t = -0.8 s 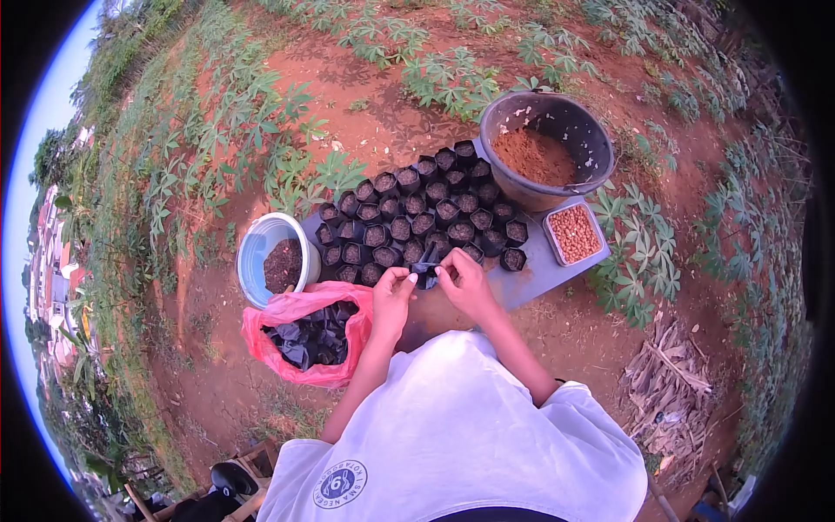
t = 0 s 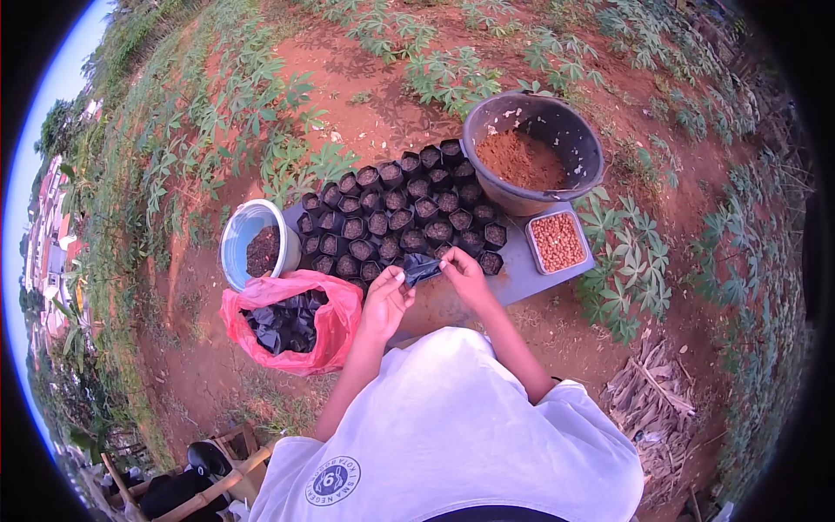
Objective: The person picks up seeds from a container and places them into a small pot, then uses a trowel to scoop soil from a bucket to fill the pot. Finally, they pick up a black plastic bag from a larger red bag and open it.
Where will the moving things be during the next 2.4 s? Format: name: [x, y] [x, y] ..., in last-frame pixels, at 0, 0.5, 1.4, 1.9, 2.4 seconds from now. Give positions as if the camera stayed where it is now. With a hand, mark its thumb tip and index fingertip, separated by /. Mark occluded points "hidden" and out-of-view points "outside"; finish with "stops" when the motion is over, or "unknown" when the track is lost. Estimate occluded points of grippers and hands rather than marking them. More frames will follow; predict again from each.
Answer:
small black plastic bag: [420, 268] [409, 264] [352, 292] [323, 308] [321, 318]
left hand: [399, 276]/[401, 275] [394, 278]/[396, 276] [339, 297]/[342, 293] [307, 297]/[317, 296] [314, 314]/[314, 314]
right hand: [439, 262]/[442, 266] [418, 269]/[416, 272] [359, 288]/[364, 288] [338, 297]/[334, 301] [338, 304]/[336, 309]

